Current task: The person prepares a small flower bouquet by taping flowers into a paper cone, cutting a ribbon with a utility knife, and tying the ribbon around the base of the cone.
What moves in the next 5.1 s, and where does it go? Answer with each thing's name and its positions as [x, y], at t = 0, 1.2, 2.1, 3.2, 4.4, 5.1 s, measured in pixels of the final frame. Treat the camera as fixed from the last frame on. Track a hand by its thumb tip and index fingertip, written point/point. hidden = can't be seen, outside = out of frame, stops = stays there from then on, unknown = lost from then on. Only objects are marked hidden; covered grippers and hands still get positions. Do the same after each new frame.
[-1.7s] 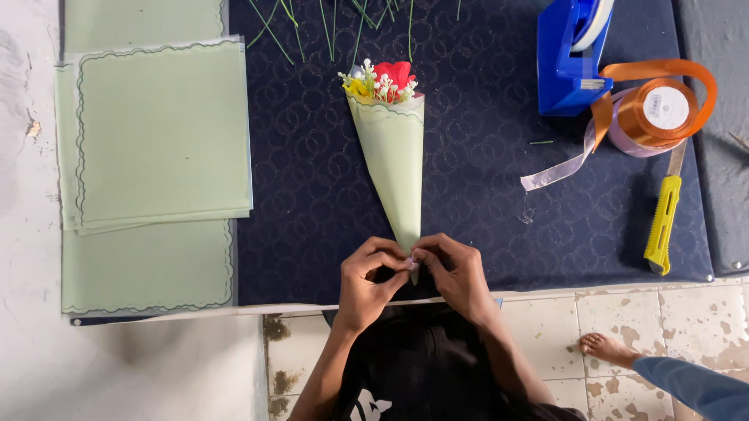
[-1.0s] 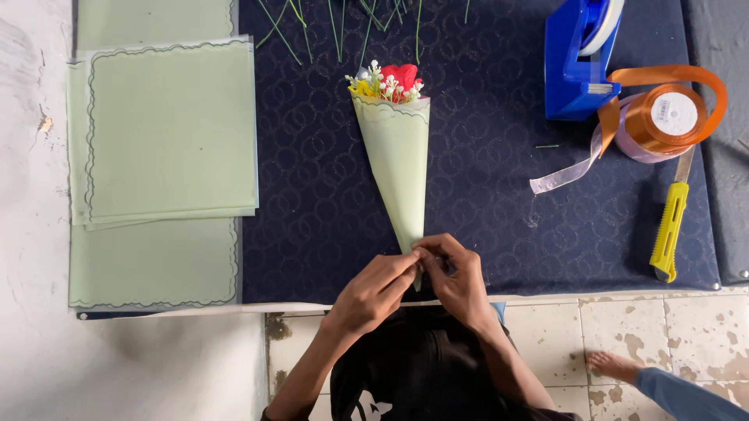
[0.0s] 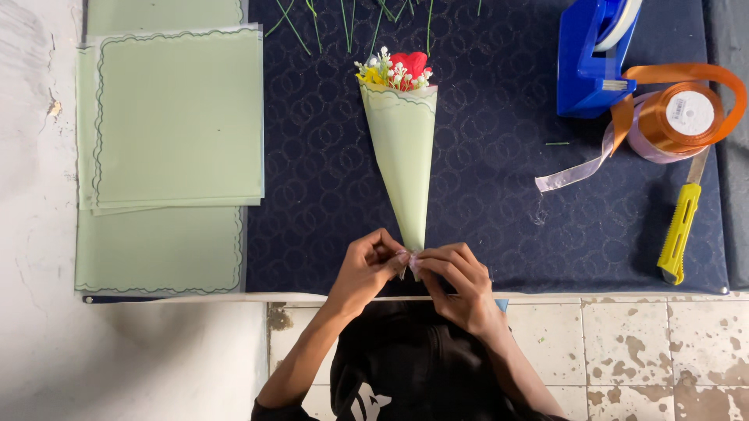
left hand: [411, 257]/[404, 255] [397, 255]/[395, 243] [405, 252]/[414, 228] [417, 259]/[414, 251] [418, 257]/[418, 257] [414, 253]/[412, 249]
right hand: [417, 266]/[413, 267] [447, 251]/[435, 251] [430, 265]/[437, 252] [433, 247]/[426, 249] [427, 257]/[425, 255] [427, 269]/[435, 237]

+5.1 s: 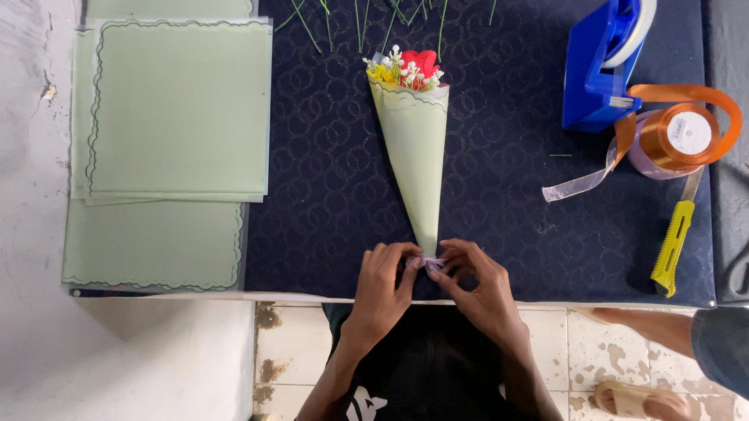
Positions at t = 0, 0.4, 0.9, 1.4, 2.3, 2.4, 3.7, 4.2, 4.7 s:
right hand: [434, 275]/[443, 244] [442, 268]/[445, 242] [437, 268]/[434, 254] [445, 258]/[446, 257] [448, 251]/[447, 252] [449, 250]/[451, 250] [458, 248]/[441, 254] [456, 257]/[445, 260] [457, 261]/[446, 262]

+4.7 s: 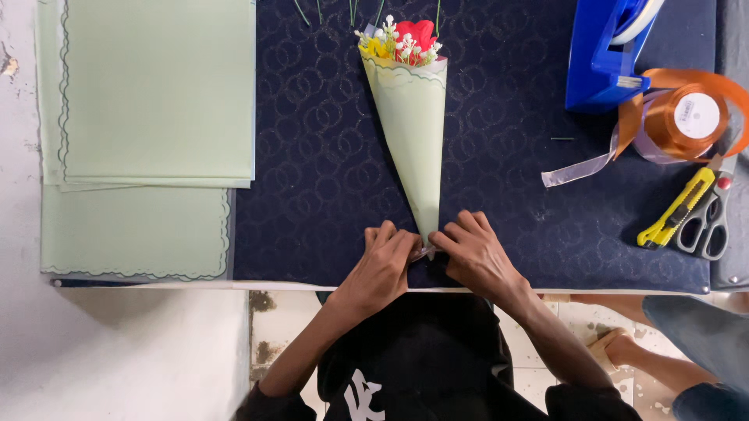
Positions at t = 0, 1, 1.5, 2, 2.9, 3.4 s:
flower bouquet in green paper cone: [411, 120] [411, 120] [411, 120] [408, 130] [374, 130] [453, 62]
left hand: [411, 253]/[420, 254] [403, 260]/[415, 259] [398, 236]/[397, 230] [414, 204]/[366, 167] [377, 198]/[363, 166] [467, 128]/[448, 90]
right hand: [454, 248]/[443, 249] [452, 245]/[438, 249] [491, 226]/[472, 221] [427, 214]/[445, 164] [473, 226]/[481, 203] [488, 223]/[497, 204]

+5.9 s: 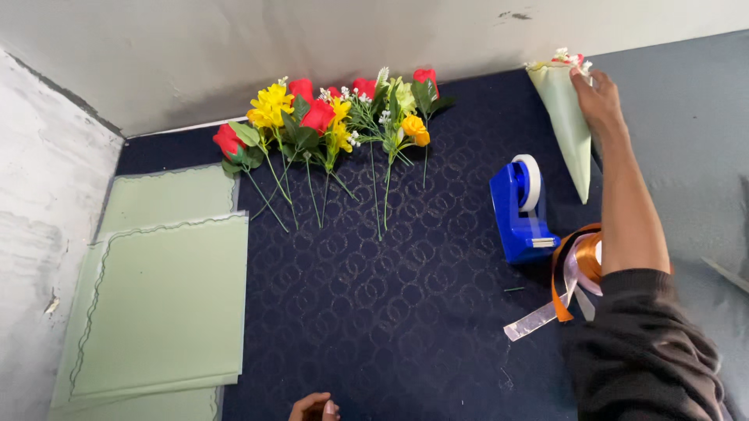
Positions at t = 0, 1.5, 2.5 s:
flower bouquet in green paper cone: [565, 111] [561, 113] [444, 290]
left hand: [332, 399]/[328, 396] [334, 409]/[338, 405] [337, 419]/[340, 411]
right hand: [573, 71]/[590, 73] [527, 139]/[597, 91] [468, 363]/[499, 292]

